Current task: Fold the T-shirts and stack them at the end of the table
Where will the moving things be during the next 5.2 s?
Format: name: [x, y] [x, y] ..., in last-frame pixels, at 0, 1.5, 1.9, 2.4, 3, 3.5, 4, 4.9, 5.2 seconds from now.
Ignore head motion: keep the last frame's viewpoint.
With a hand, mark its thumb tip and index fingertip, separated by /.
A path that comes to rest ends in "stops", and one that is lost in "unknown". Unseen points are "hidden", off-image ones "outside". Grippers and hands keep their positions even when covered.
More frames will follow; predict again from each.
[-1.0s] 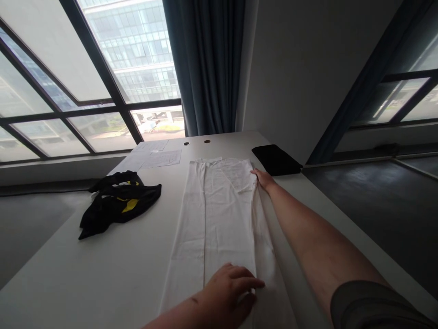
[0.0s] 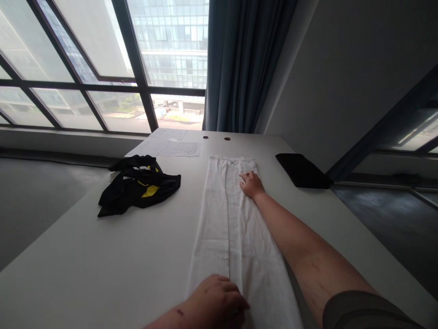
white T-shirt: [234, 228] [237, 244] [237, 248] [237, 247] [240, 247] [242, 252] [244, 266] [248, 273] [243, 258]
left hand: [240, 321]/[247, 313] outside outside outside [174, 314]/[198, 300] [181, 301]/[199, 299] outside/[204, 323] [205, 269]/[201, 269] [198, 258]/[196, 251]
right hand: [241, 182]/[240, 175] outside outside outside outside outside/[282, 318] outside [294, 287]/[287, 284] [283, 273]/[278, 260]

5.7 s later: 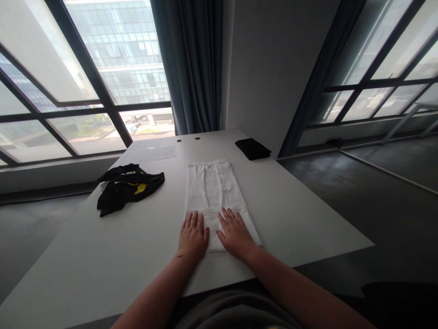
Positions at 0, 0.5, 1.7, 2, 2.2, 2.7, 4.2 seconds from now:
white T-shirt: [216, 204] [216, 206] [218, 207] [218, 209] [219, 210] [220, 215] [220, 215]
left hand: [207, 229]/[204, 216] [198, 226]/[196, 212] [193, 196]/[193, 189] [194, 186]/[193, 181] [194, 181]/[194, 176] [197, 171]/[195, 168] [193, 196]/[198, 194]
right hand: [218, 230]/[217, 213] [225, 225]/[227, 208] [237, 197]/[235, 189] [234, 184]/[231, 178] [231, 177]/[229, 172] [226, 168]/[225, 165] [240, 188]/[236, 191]

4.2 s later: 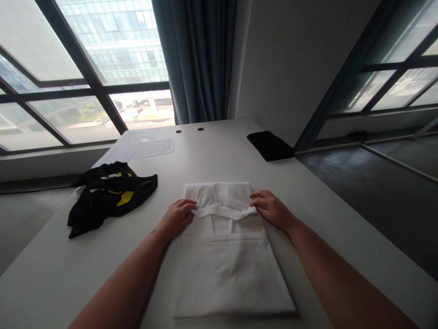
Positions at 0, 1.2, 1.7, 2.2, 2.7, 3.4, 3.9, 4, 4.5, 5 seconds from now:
white T-shirt: [227, 242] [227, 241] [226, 233] [224, 223] stops
left hand: [191, 214]/[198, 211] [203, 195]/[196, 185] [202, 193]/[195, 183] [188, 192]/[188, 183] [181, 205]/[181, 194] unknown
right hand: [255, 205]/[250, 208] [237, 194]/[240, 182] [237, 187]/[243, 177] [240, 185]/[241, 175] [248, 197]/[251, 185] [246, 195]/[249, 183] [247, 194]/[253, 181] [247, 195]/[256, 181] [246, 196]/[255, 184] [244, 197]/[250, 185]

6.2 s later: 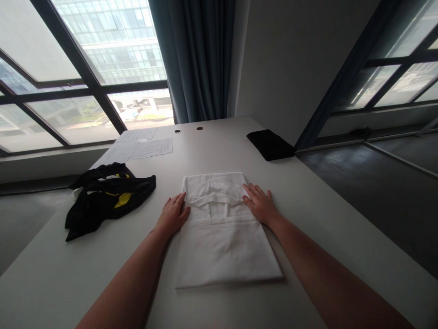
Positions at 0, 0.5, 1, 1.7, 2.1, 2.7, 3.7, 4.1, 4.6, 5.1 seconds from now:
left hand: [187, 207]/[186, 193] [187, 207]/[185, 193] [184, 202]/[185, 192] [183, 200]/[183, 189] [188, 205]/[190, 198] [185, 203]/[187, 196] [199, 215]/[201, 217] [196, 210]/[197, 211] [210, 297]/[217, 268] [181, 276]/[199, 262]
right hand: [245, 196]/[243, 185] [244, 196]/[244, 183] [244, 197]/[243, 184] [243, 197]/[243, 185] [239, 202]/[236, 192] [243, 197]/[239, 194] [229, 210]/[230, 214] [235, 204]/[237, 208] [239, 286]/[230, 267] [274, 262]/[254, 254]

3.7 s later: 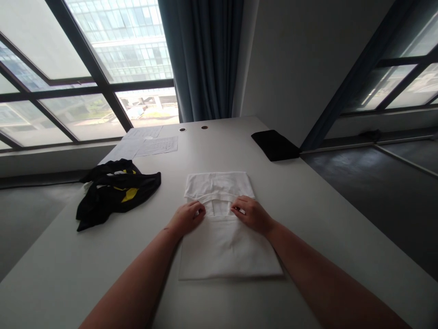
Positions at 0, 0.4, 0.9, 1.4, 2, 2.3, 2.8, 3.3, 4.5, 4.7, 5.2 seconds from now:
white T-shirt: [224, 221] [225, 221] [224, 221] [222, 219] [225, 251] [228, 280] [225, 248] [227, 249] [226, 260] [231, 265] [228, 264]
left hand: [203, 212]/[204, 214] [200, 207]/[201, 209] [212, 290]/[219, 263] [184, 269]/[202, 256] [174, 300]/[186, 292] [158, 296]/[168, 282] [184, 226]/[184, 225] [186, 244]/[181, 244] [185, 259]/[187, 257] [184, 263]/[186, 265] [221, 238]/[227, 231]
right hand: [232, 208]/[233, 213] [238, 203]/[240, 207] [240, 281]/[232, 263] [275, 261]/[256, 252] [289, 316]/[279, 305] [300, 293]/[290, 287] [260, 221]/[260, 222] [261, 221]/[261, 221] [271, 269]/[264, 253] [279, 270]/[272, 262] [238, 239]/[234, 225]

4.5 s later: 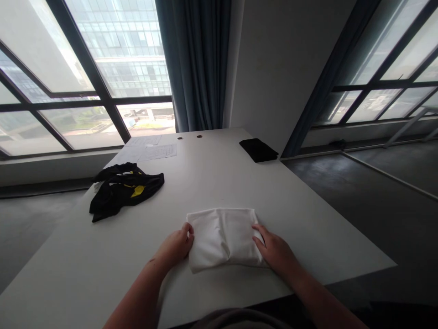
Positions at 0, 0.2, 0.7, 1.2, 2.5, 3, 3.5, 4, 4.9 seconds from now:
white T-shirt: [223, 238] [227, 240] [225, 239] [228, 240] [228, 238] [226, 239] [226, 238] [226, 236] [230, 231]
left hand: [191, 235]/[192, 234] [190, 237]/[191, 239] [218, 217]/[223, 213] [207, 213]/[208, 215] [224, 229]/[222, 214] [202, 211]/[202, 214] [192, 208]/[192, 212] [228, 231]/[225, 217] [226, 229]/[224, 214]
right hand: [256, 237]/[252, 228] [263, 236]/[258, 233] [232, 218]/[228, 208] [243, 213]/[246, 210] [251, 209]/[252, 211] [249, 214]/[245, 212] [253, 215]/[253, 213] [256, 226]/[259, 225] [255, 227]/[247, 211]

